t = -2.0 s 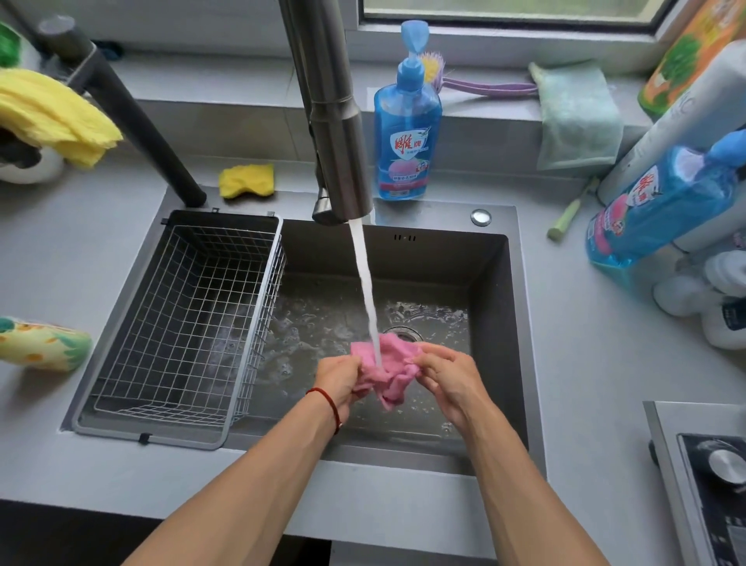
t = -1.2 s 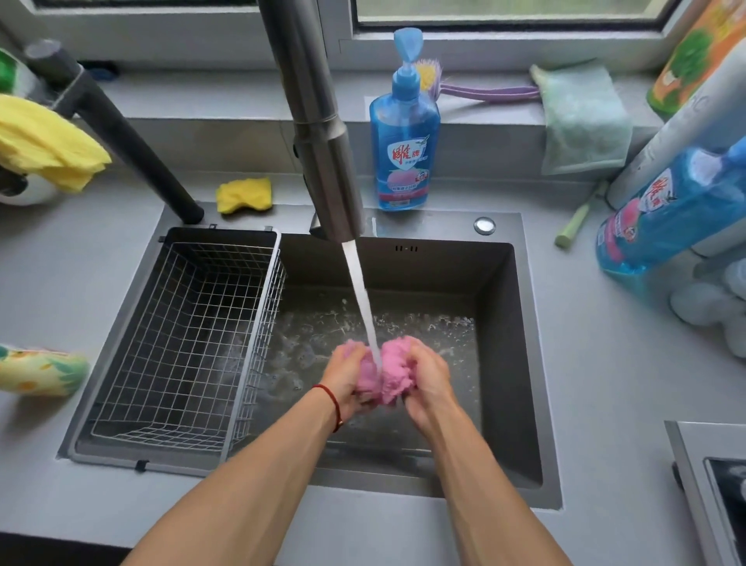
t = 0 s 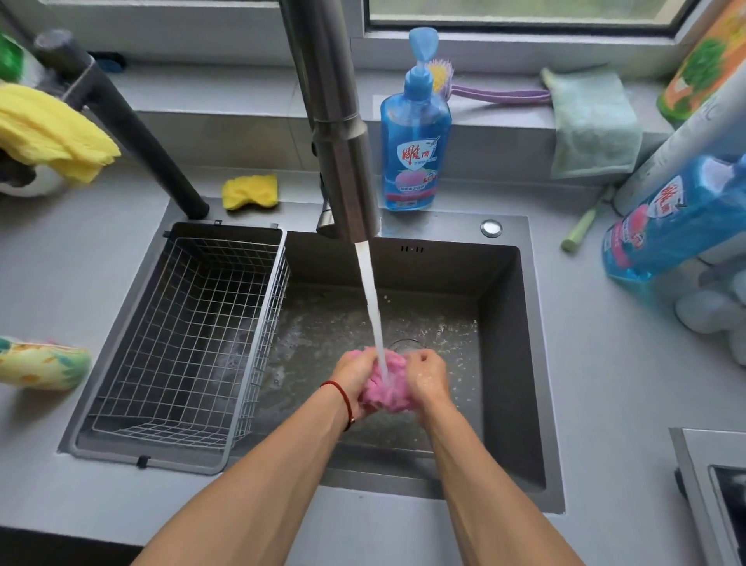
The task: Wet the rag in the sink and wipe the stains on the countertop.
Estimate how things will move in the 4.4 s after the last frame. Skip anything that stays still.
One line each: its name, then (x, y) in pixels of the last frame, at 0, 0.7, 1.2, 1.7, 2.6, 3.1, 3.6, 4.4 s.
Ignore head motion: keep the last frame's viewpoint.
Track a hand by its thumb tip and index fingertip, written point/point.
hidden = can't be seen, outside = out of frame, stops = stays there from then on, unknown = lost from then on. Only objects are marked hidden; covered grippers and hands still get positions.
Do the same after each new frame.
pink rag: (388, 382) (399, 379) (393, 369) (391, 351) (393, 354) (399, 356) (394, 391) (384, 377)
left hand: (384, 357)/(393, 371) (381, 342)/(390, 353) (392, 359)/(399, 346) (395, 341)/(404, 355) (382, 355)/(390, 362) (387, 345)/(392, 360) (400, 350)/(395, 363) (378, 343)/(377, 339)
right hand: (412, 353)/(400, 359) (419, 357)/(404, 371) (402, 367)/(389, 378) (374, 340)/(375, 348) (395, 343)/(386, 358) (390, 345)/(381, 358) (403, 346)/(390, 357) (384, 376)/(384, 390)

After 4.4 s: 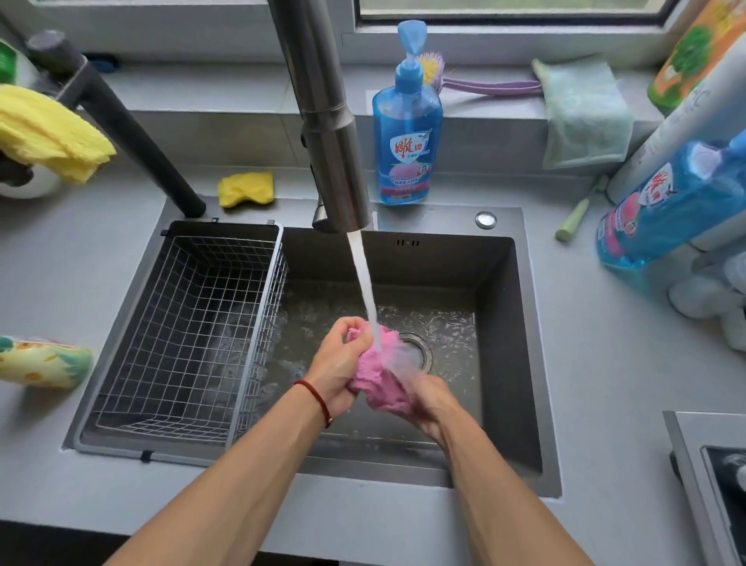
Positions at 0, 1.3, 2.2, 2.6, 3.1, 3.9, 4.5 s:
pink rag: (382, 369) (394, 374) (391, 369) (389, 335) (391, 339) (399, 336) (390, 350)
left hand: (375, 335)/(374, 332) (385, 338)/(382, 354) (380, 345)/(392, 366) (376, 330)/(390, 342) (335, 272)/(345, 253) (383, 358)/(406, 325) (394, 355)/(398, 313)
right hand: (383, 369)/(383, 382) (397, 361)/(388, 363) (387, 349)/(379, 360) (375, 318)/(373, 343) (381, 309)/(385, 327) (402, 331)/(402, 330) (381, 360)/(386, 304)

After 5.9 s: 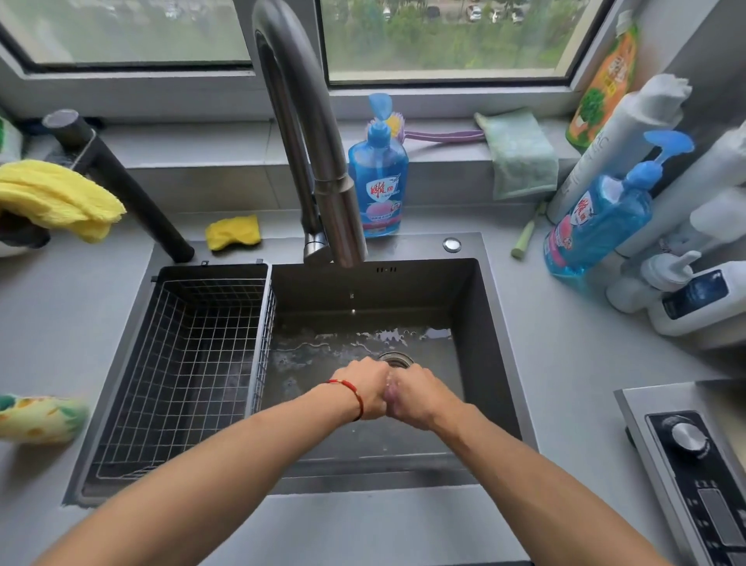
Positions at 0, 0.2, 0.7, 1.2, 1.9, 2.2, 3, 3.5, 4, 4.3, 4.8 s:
pink rag: (390, 391) (385, 388) (386, 389) (374, 388) (387, 393) (377, 402) (373, 396) (365, 414) (331, 479) outside outside
left hand: (382, 395)/(380, 388) (374, 413)/(374, 413) (371, 375)/(372, 371) (373, 422)/(365, 413) (368, 371)/(363, 375) (364, 399)/(364, 389) (377, 408)/(374, 394) (371, 431)/(348, 361) (323, 539)/(304, 480) outside/(216, 559) outside
right hand: (388, 400)/(390, 395) (389, 401)/(393, 388) (363, 416)/(363, 411) (384, 398)/(384, 386) (362, 428)/(364, 433) (374, 401)/(379, 401) (365, 427)/(385, 399) (358, 412)/(373, 411) (341, 418)/(320, 417) outside/(207, 552) outside

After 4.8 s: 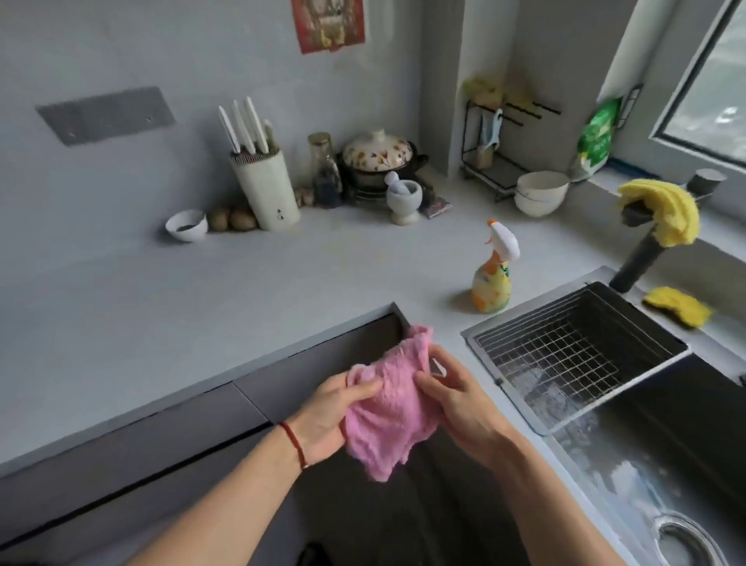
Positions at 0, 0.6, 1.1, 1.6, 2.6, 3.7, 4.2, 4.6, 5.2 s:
pink rag: (390, 403) (275, 342) (285, 302) (367, 272) (340, 232) (284, 247) (353, 231) (343, 255) (337, 257)
left hand: (385, 385)/(388, 380) (262, 349)/(250, 302) (265, 297)/(265, 294) (323, 257)/(323, 248) (279, 251)/(284, 246) (224, 259)/(221, 245) (274, 254)/(270, 241) (265, 259)/(263, 245) (240, 270)/(243, 258)
right hand: (414, 375)/(406, 355) (298, 343)/(300, 314) (310, 285)/(321, 287) (384, 239)/(395, 237) (321, 238)/(331, 223) (264, 255)/(269, 241) (333, 231)/(347, 215) (333, 258)/(329, 249) (325, 249)/(325, 253)

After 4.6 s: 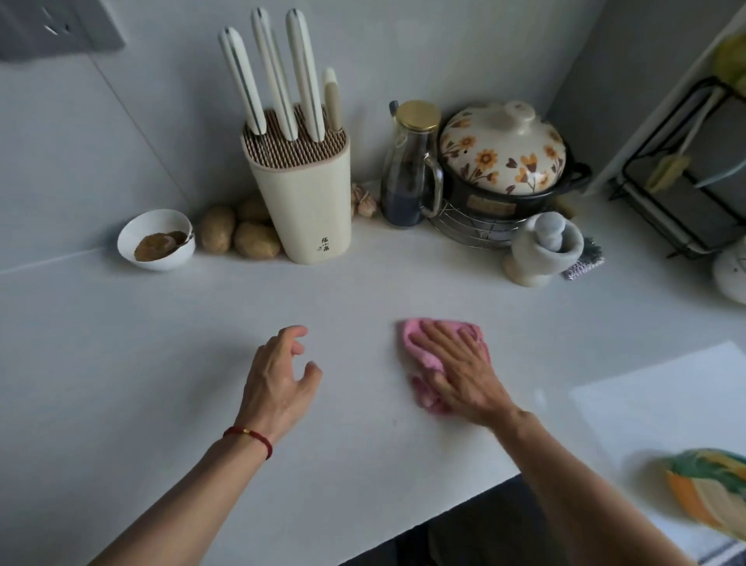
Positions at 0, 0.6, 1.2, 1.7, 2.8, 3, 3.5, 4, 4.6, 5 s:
pink rag: (444, 359) (435, 364) (466, 415) (337, 525) outside (329, 521) (239, 442) (179, 388) (122, 381) (215, 307)
left hand: (310, 366)/(306, 335) (266, 403)/(274, 381) (248, 468)/(266, 451) (286, 501)/(303, 489) outside/(131, 548) (106, 538)/(122, 503) (121, 427)/(138, 386) (95, 418)/(105, 384) (50, 458)/(61, 413) (9, 438)/(29, 390)
right hand: (427, 366)/(414, 334) (419, 355)/(406, 341) (446, 415)/(441, 378) (312, 552)/(306, 492) outside (286, 553)/(304, 484) (218, 474)/(207, 427) (154, 429)/(139, 383) (89, 423)/(71, 377) (171, 331)/(187, 296)

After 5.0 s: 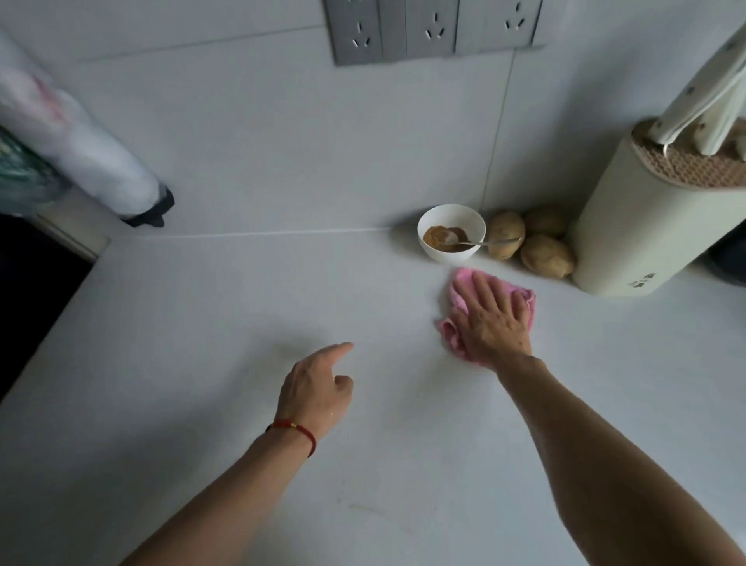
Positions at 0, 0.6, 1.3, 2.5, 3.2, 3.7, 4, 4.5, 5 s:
pink rag: (488, 313) (574, 416) (477, 448) (365, 565) (348, 562) (328, 458) (367, 363) (334, 399) (262, 459)
left hand: (336, 377)/(349, 340) (333, 425)/(353, 417) (338, 448)/(356, 441) (217, 536)/(242, 516) (188, 524)/(201, 512) (188, 495)/(188, 450) (136, 494)/(151, 470) (80, 538)/(93, 510) (63, 554)/(96, 502)
right hand: (448, 324)/(455, 292) (528, 405)/(543, 369) (423, 441)/(453, 397) outside/(337, 510) outside/(332, 507) (300, 475)/(301, 426) (325, 367)/(338, 331) (297, 398)/(315, 360) (231, 479)/(249, 425)

